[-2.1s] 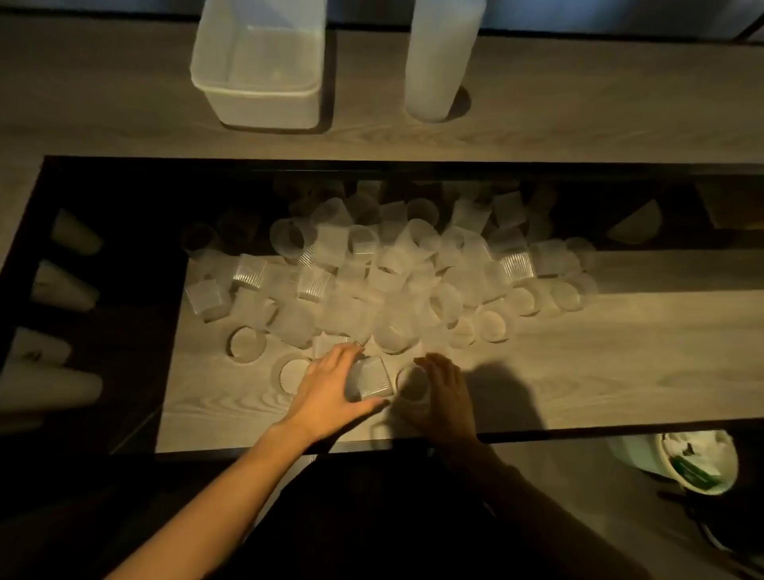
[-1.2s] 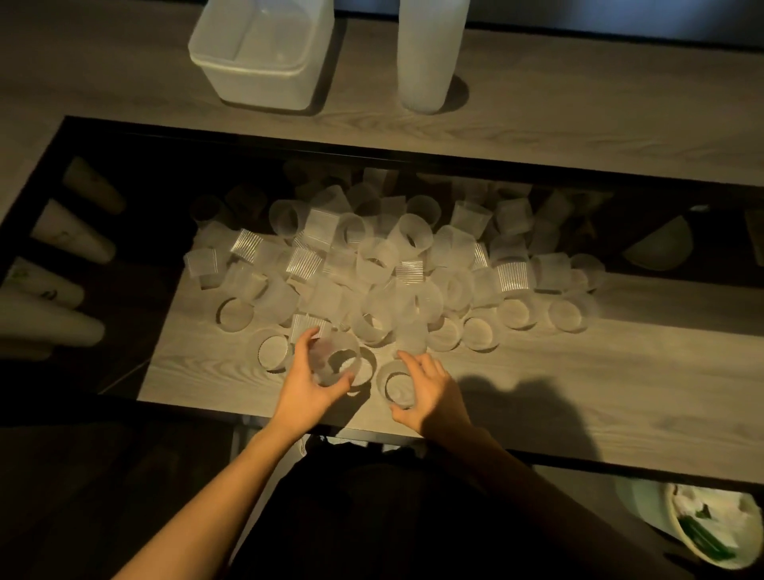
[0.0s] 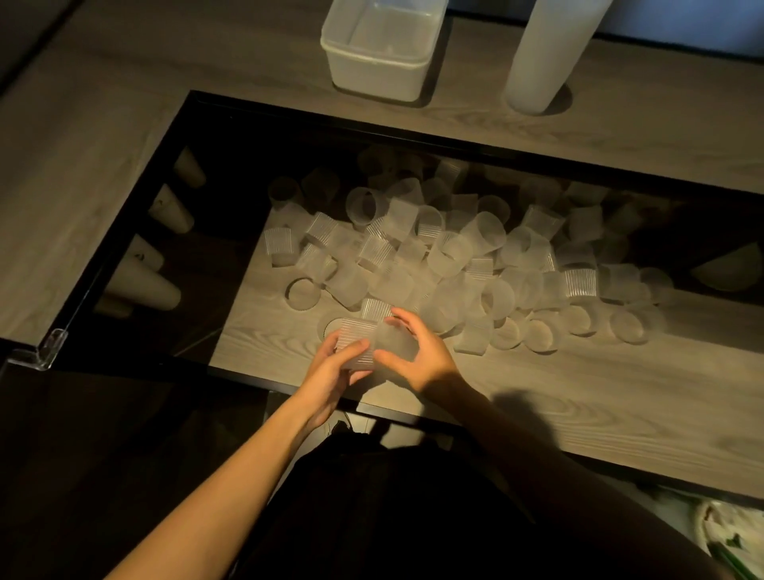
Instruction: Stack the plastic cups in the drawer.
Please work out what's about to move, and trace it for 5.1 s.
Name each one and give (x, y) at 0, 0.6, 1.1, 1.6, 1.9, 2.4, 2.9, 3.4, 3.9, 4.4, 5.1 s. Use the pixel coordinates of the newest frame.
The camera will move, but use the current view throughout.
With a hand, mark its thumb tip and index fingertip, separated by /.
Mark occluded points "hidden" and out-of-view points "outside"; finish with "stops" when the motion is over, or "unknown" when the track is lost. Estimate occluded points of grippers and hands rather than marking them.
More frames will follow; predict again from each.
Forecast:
stack of ribbed plastic cups: (355, 343) (360, 333) (330, 332) (303, 334) (305, 311) (309, 312) (273, 318) (275, 308) (288, 307) (297, 312) (293, 332)
ribbed clear plastic cup: hidden hidden (367, 351) (363, 342) (337, 310) hidden hidden hidden hidden hidden hidden
ribbed clear plastic cup: (338, 330) (338, 330) (338, 330) (338, 330) (337, 330) (336, 331) (334, 331) (319, 327) (323, 320) hidden hidden
ribbed clear plastic cup: (378, 311) (378, 311) (378, 311) (378, 311) (378, 311) (378, 311) (378, 311) hidden hidden hidden (356, 320)
left hand: (371, 344)/(367, 332) (369, 322)/(367, 311) (332, 325)/(332, 320) (310, 327)/(313, 326) (309, 305)/(322, 309) (296, 302)/(310, 304) (269, 304)/(288, 311) (280, 300)/(274, 290) (293, 297)/(295, 293) (302, 303)/(305, 299) (309, 327)/(300, 313)
right hand: (373, 354)/(391, 311) (377, 306)/(368, 308) (374, 328)/(391, 316) (356, 341)/(373, 321) (326, 319)/(354, 311) (298, 333)/(324, 313) (317, 354)/(330, 305) (305, 342)/(312, 290) (286, 336)/(318, 282) (296, 325)/(316, 285) (342, 311)/(367, 294)

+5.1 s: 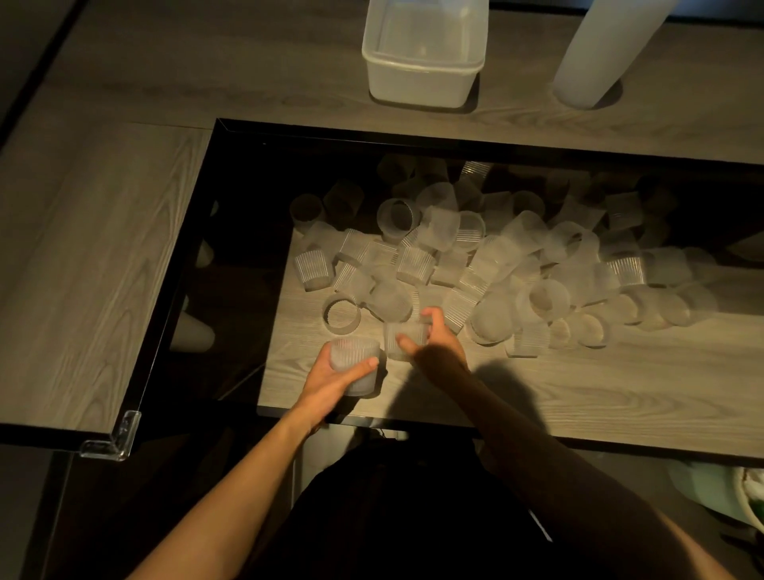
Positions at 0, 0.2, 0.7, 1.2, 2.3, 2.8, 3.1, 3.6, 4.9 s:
stack of ribbed plastic cups: (356, 365) (366, 371) (366, 358) (336, 357) (352, 361) (343, 356) (342, 362) (347, 352) (312, 357)
ribbed clear plastic cup: (406, 338) (387, 321) hidden hidden hidden hidden hidden hidden hidden
ribbed clear plastic cup: (390, 301) (390, 301) (390, 301) (382, 295) (362, 331) hidden hidden hidden hidden
ribbed clear plastic cup: hidden hidden hidden hidden (401, 310) (401, 310) (383, 342) (368, 322) hidden
left hand: (376, 360)/(356, 342) (385, 363)/(375, 344) (382, 345)/(371, 332) (351, 348)/(332, 333) (375, 367)/(352, 333) (357, 365)/(336, 332) (358, 375)/(336, 340) (366, 373)/(346, 331) (333, 371)/(304, 344)
right hand: (399, 333)/(419, 312) (392, 324)/(401, 298) (381, 318)/(376, 329) (375, 306)/(393, 266) (361, 348)/(367, 308) (370, 351)/(390, 319) (368, 358)/(390, 330) (362, 338)/(369, 301) (328, 322)/(315, 294)

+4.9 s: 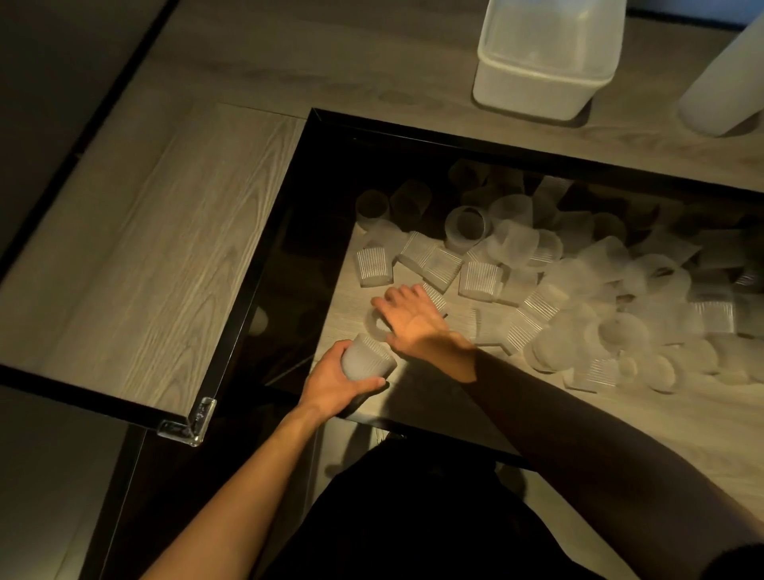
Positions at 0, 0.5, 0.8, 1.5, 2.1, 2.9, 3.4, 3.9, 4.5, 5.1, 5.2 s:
stack of ribbed plastic cups: (368, 361) (389, 348) (394, 351) (387, 343) (396, 341) (445, 344) (443, 346) (463, 342) (448, 354) (463, 368) (471, 372)
ribbed clear plastic cup: (381, 322) (410, 302) (409, 318) hidden hidden hidden hidden hidden hidden hidden hidden
ribbed clear plastic cup: hidden hidden hidden hidden hidden hidden hidden hidden (491, 380) (497, 365) hidden
left hand: (388, 379)/(359, 346) (407, 360)/(383, 326) (414, 362)/(390, 328) (406, 352)/(377, 321) (411, 366)/(386, 326) (459, 372)/(434, 329) (455, 371)/(435, 327) (479, 366)/(459, 326) (458, 384)/(436, 338) (465, 395)/(459, 336) (474, 402)/(462, 342)
right hand: (385, 327)/(375, 297) (415, 308)/(427, 278) (406, 335)/(423, 300) (423, 292)/(434, 280) (440, 310)/(435, 306) (474, 309)/(477, 291) (478, 311)/(497, 287) (482, 331)/(491, 314) (476, 398)/(501, 355) (486, 353)/(490, 329) (491, 347)/(494, 329)

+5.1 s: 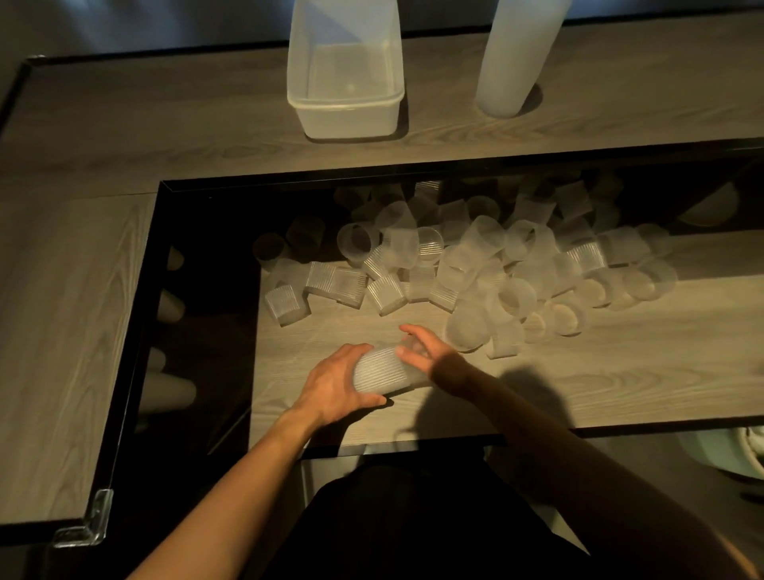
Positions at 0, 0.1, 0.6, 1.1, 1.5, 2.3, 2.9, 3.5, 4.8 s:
stack of ribbed plastic cups: (382, 372) (391, 373) (421, 361) (437, 349) (461, 346) (426, 355) (420, 340) (457, 333) (488, 342)
ribbed clear plastic cup: (467, 329) (467, 329) (474, 325) (473, 326) (496, 317) hidden hidden hidden hidden
ribbed clear plastic cup: hidden hidden hidden hidden hidden (468, 341) (449, 323) hidden hidden
ribbed clear plastic cup: hidden hidden hidden hidden hidden hidden hidden (528, 298) (518, 317)
left hand: (388, 397)/(373, 344) (398, 400)/(378, 348) (431, 390)/(401, 341) (451, 379)/(420, 332) (476, 379)/(443, 330) (440, 388)/(410, 344) (431, 373)/(406, 328) (464, 367)/(438, 321) (506, 375)/(470, 331)
right hand: (397, 352)/(399, 328) (399, 345)/(403, 327) (464, 318)/(474, 298) (477, 329)/(478, 335) (490, 330)/(493, 300) (461, 333)/(459, 339) (447, 329)/(445, 327) (514, 301)/(539, 280) (533, 307)/(524, 312)

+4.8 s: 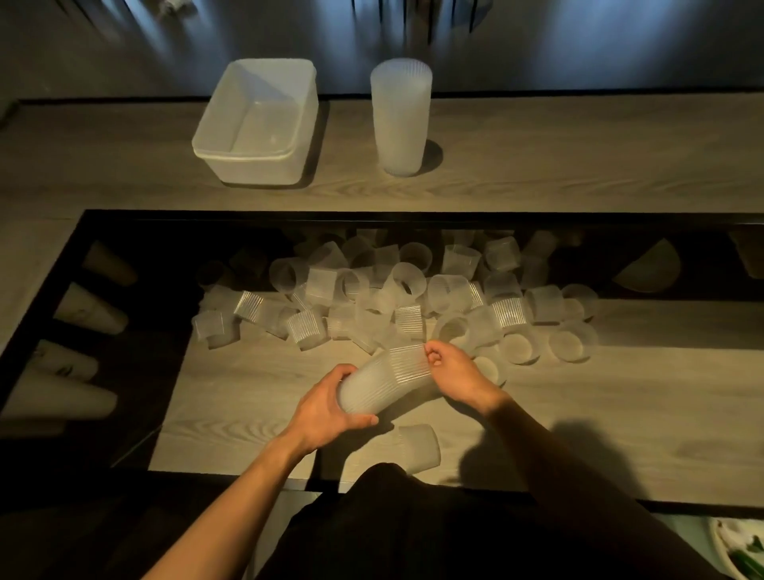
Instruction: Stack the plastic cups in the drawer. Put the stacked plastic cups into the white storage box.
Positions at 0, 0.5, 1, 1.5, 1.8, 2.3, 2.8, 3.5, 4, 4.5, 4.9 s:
stack of ribbed plastic cups: (371, 386) (380, 378) (377, 370) (370, 391) (368, 410) (365, 407) (373, 360) (383, 206) outside outside outside
ribbed clear plastic cup: hidden (429, 354) (397, 346) hidden hidden hidden hidden hidden hidden hidden hidden
ribbed clear plastic cup: (417, 447) (417, 447) (417, 447) (417, 447) (429, 478) (425, 400) (405, 323) hidden hidden hidden hidden
left hand: (379, 422)/(359, 373) (383, 413)/(363, 367) (389, 401)/(364, 362) (378, 427)/(350, 386) (373, 442)/(345, 401) (374, 441)/(338, 392) (382, 396)/(348, 350) (408, 252)/(357, 197) (467, 31)/outside (437, 107)/(357, 17) (423, 112)/(357, 41)
right hand: (425, 357)/(417, 360) (426, 339)/(423, 331) (400, 352)/(395, 361) (404, 377)/(402, 363) (432, 496)/(407, 436) (414, 400)/(422, 364) (395, 335)/(407, 310) (405, 179)/(413, 155) (397, 1)/outside (394, 18)/outside (364, 28)/outside

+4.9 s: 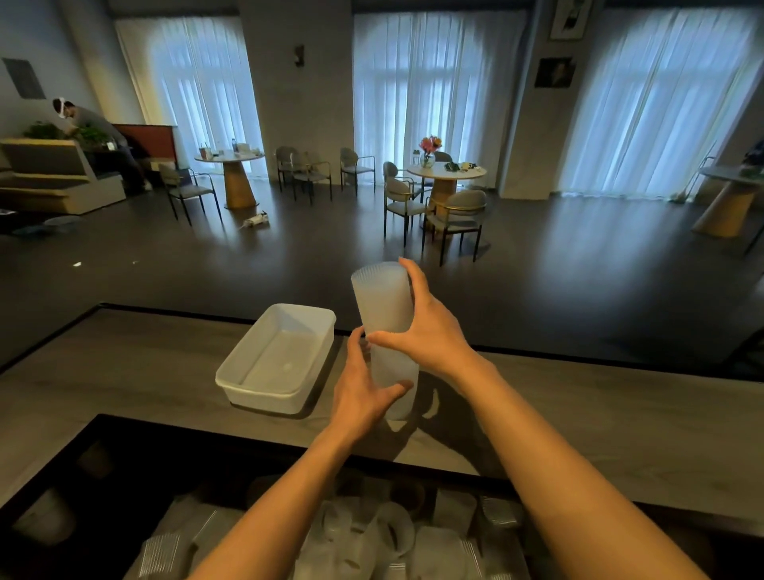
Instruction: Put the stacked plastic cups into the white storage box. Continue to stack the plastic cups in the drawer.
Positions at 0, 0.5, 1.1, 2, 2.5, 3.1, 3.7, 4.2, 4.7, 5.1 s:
stack of ribbed plastic cups: (384, 305) (386, 308) (267, 251) (277, 273) (273, 278) stops
tall stack of frosted plastic cups: (394, 378) (380, 369) (259, 311) (283, 330) stops
left hand: (412, 382)/(364, 324) (400, 365)/(370, 327) (274, 306)/(248, 270) (284, 318)/(265, 286) (266, 329)/(231, 284) (282, 498)/(262, 443) outside/(290, 561) outside outside outside
right hand: (365, 333)/(403, 253) (361, 340)/(410, 260) (228, 282)/(278, 202) (247, 295)/(293, 245) (279, 298)/(305, 277) (318, 456)/(322, 443) outside/(345, 558) outside outside outside

